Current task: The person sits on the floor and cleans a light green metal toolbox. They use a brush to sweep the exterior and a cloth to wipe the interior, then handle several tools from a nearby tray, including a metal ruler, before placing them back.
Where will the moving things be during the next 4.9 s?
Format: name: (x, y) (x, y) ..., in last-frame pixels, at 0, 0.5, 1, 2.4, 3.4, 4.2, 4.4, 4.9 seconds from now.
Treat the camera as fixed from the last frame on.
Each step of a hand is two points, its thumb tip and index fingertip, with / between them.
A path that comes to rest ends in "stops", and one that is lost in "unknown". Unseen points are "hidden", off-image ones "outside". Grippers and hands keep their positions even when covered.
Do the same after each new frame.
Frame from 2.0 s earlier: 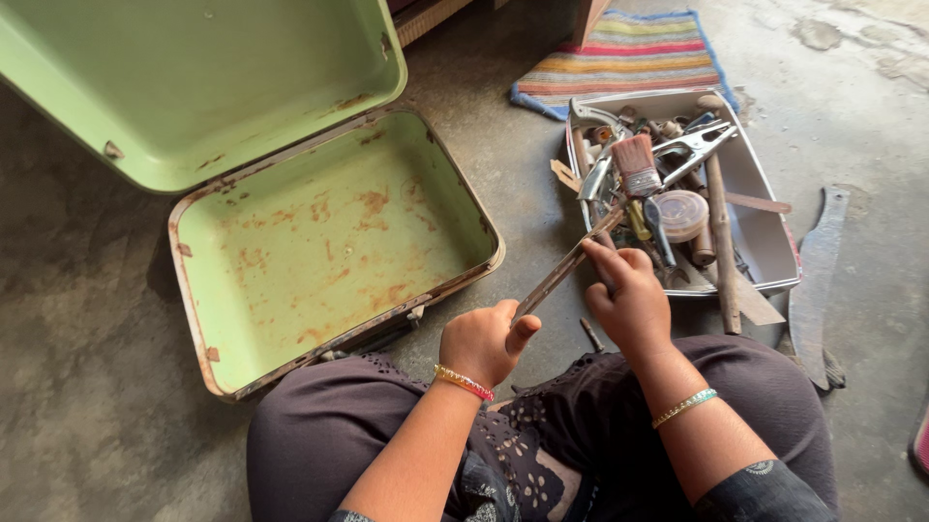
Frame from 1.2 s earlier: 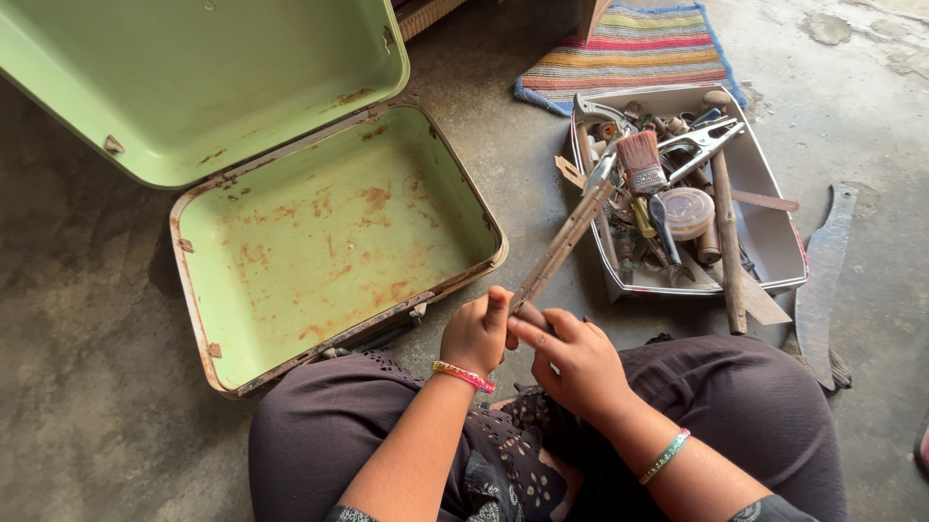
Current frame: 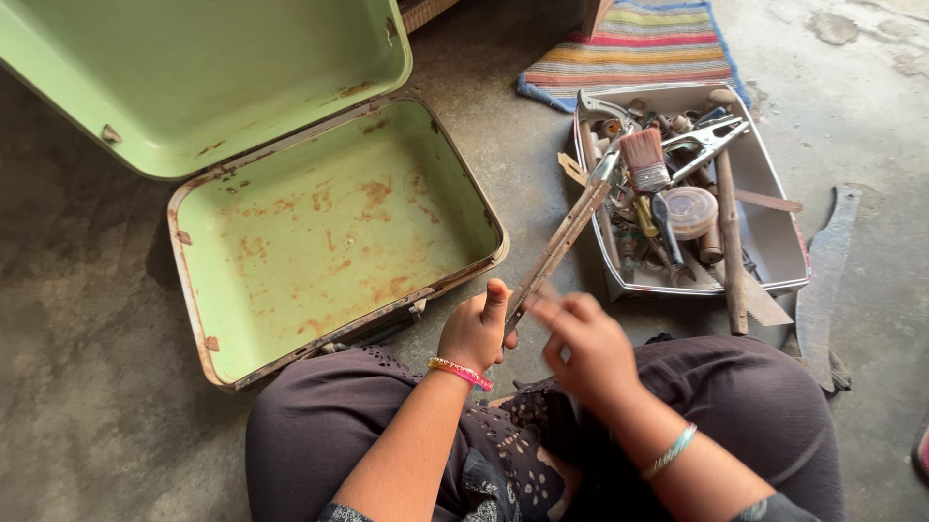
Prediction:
long rusty metal hinge: (552, 258) (541, 253) (520, 256) (527, 254) (549, 292) (555, 306) (565, 278) (553, 296)
rolled brown sandpaper: (546, 297) (526, 328) (512, 342) (499, 369) (592, 261) (625, 262) (552, 303) (565, 285)
left hand: (495, 283)/(516, 331) (490, 281)/(511, 321) (456, 270)/(515, 299) (457, 270)/(529, 280) (495, 287)/(541, 303) (512, 303)/(547, 319) (511, 291)/(540, 317) (521, 330)/(527, 299)
right hand: (559, 340)/(534, 303) (548, 358)/(517, 328) (532, 373)/(496, 348) (529, 378)/(493, 359) (580, 307)/(567, 263) (614, 280)/(610, 234) (567, 335)/(546, 295) (574, 323)/(555, 280)

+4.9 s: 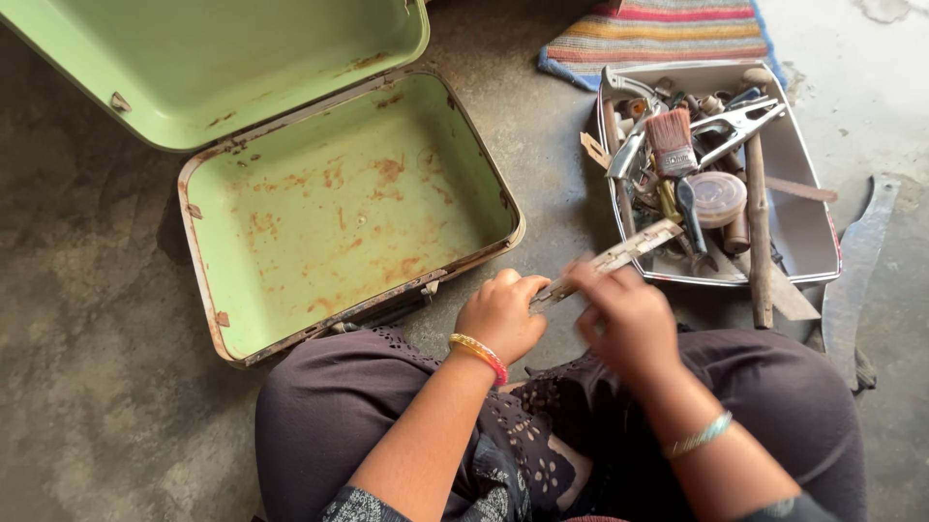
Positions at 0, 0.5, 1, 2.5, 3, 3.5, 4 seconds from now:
long rusty metal hinge: (569, 284) (552, 279) (540, 296) (564, 287) (543, 284) (538, 284) (535, 281)
rolled brown sandpaper: (584, 273) (631, 245) (611, 270) (646, 223) (588, 262) (572, 281) (620, 247)
left hand: (536, 318)/(543, 287) (529, 308)/(531, 280) (524, 288)/(532, 280) (537, 314)/(547, 289) (526, 309)/(530, 274) (522, 289)/(528, 269) (520, 291)/(524, 273)
right hand: (592, 312)/(574, 268) (627, 277)/(625, 229) (609, 301)/(599, 245) (648, 249)/(639, 227) (595, 283)/(584, 263) (592, 296)/(579, 273) (609, 280)/(600, 263)

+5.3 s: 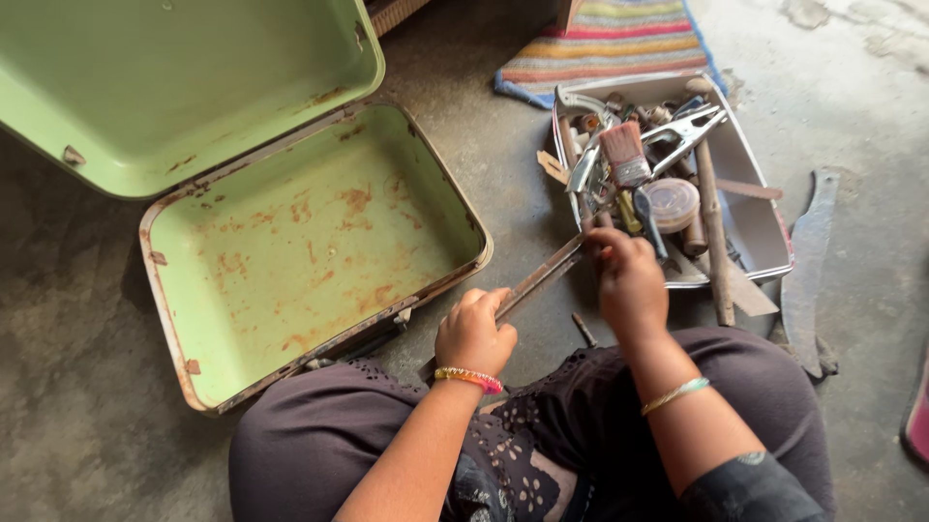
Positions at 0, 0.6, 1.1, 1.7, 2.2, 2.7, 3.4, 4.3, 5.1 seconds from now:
long rusty metal hinge: (515, 296) (483, 256) (506, 283) (512, 284) (515, 300) (513, 278) (475, 261) (445, 274) (451, 268)
rolled brown sandpaper: (597, 232) (561, 304) stops
dark cloth rag: (824, 357) (824, 357) (824, 357) (879, 396) (555, 209) (554, 178) (571, 257) (522, 235) (563, 260)
left hand: (503, 324)/(504, 292) (469, 302)/(467, 280) (492, 298)/(505, 303) (479, 276)/(519, 312) (482, 289)/(511, 327) (483, 289)/(500, 295) (485, 277)/(487, 265) (426, 265)/(450, 237) (419, 260)/(461, 239)
right hand: (594, 261)/(584, 238) (616, 280)/(610, 265) (761, 370)/(852, 326) (839, 367)/(867, 334) (564, 245)/(546, 217) (554, 250)/(535, 216) (584, 286)/(583, 237) (526, 289)/(508, 246) (546, 274)/(551, 238)

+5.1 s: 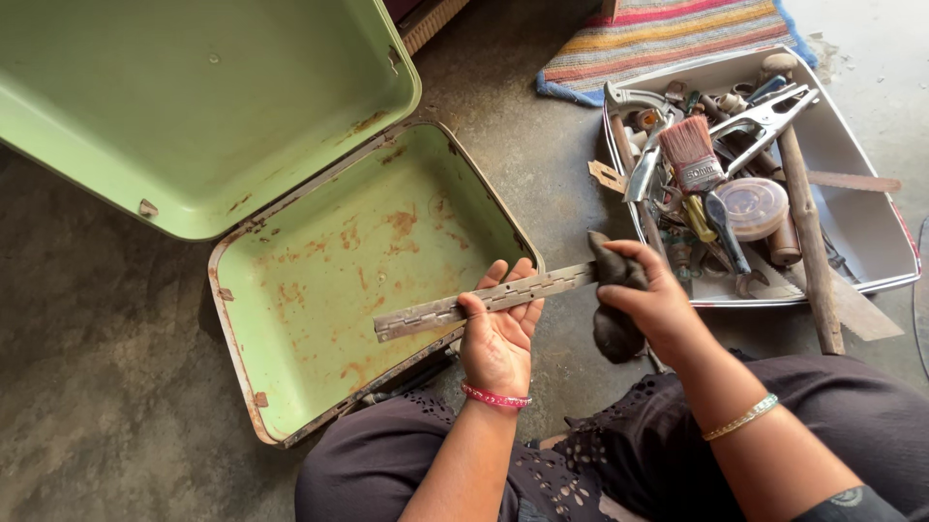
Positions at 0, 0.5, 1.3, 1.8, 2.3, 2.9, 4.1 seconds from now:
long rusty metal hinge: (493, 299) (510, 300) (495, 302) (508, 306) (521, 306) (440, 280) (546, 326)
dark cloth rag: (615, 297) (633, 242) (633, 265) (599, 276) (588, 283) (567, 370) (563, 309)
left hand: (458, 296)/(503, 264) (500, 297)/(514, 267) (478, 289)/(472, 249) (490, 294)/(509, 258) (520, 295)/(521, 257) (451, 269)/(468, 274) (549, 353)/(532, 324)
right hand: (604, 291)/(607, 249) (636, 265)/(632, 242) (636, 271)/(623, 231) (606, 304)/(581, 265) (597, 291)/(574, 258) (582, 369)/(539, 345) (575, 315)/(552, 310)

